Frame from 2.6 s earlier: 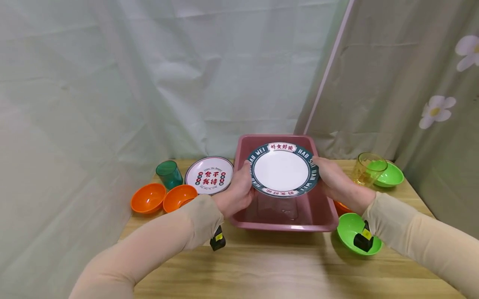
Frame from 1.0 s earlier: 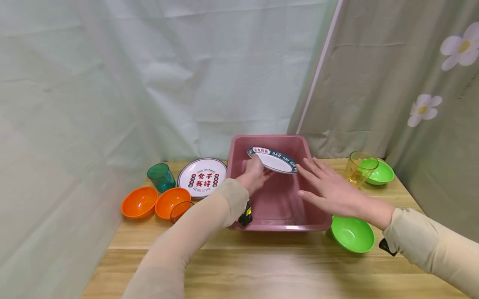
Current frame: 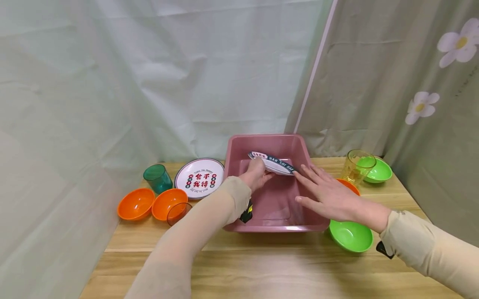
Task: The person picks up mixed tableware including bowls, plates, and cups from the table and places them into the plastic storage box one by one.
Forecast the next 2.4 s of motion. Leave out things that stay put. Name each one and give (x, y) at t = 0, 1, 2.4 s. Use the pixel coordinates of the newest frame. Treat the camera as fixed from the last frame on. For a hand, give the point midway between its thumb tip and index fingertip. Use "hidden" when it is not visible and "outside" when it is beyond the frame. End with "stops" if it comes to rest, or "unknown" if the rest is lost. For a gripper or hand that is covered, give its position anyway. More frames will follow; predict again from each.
white plate with teal lettered rim: (272, 164) (273, 168) (271, 176)
left hand: (259, 159) (256, 158) (256, 145)

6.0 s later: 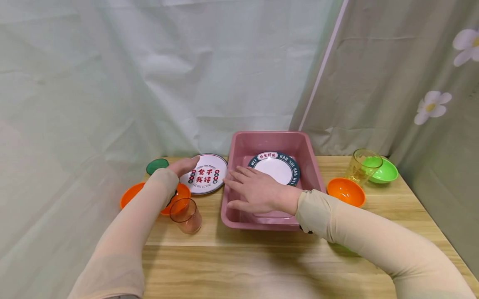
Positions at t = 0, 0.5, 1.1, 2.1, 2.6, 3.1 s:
white plate with red characters: (204, 174) (204, 174) (204, 174) (210, 172) (212, 169) (210, 166)
left hand: (188, 159) (187, 159) (185, 160) (181, 167) (184, 166) (182, 162)

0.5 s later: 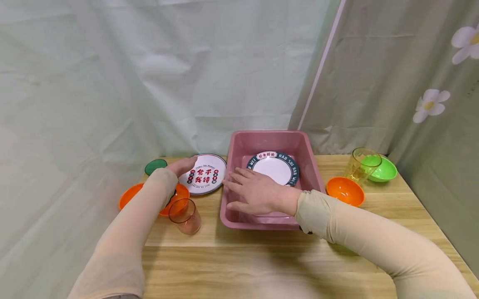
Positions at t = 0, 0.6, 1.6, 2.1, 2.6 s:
white plate with red characters: (202, 174) (202, 174) (209, 172) (211, 169) (209, 166)
left hand: (186, 159) (183, 161) (180, 167) (182, 166) (181, 163)

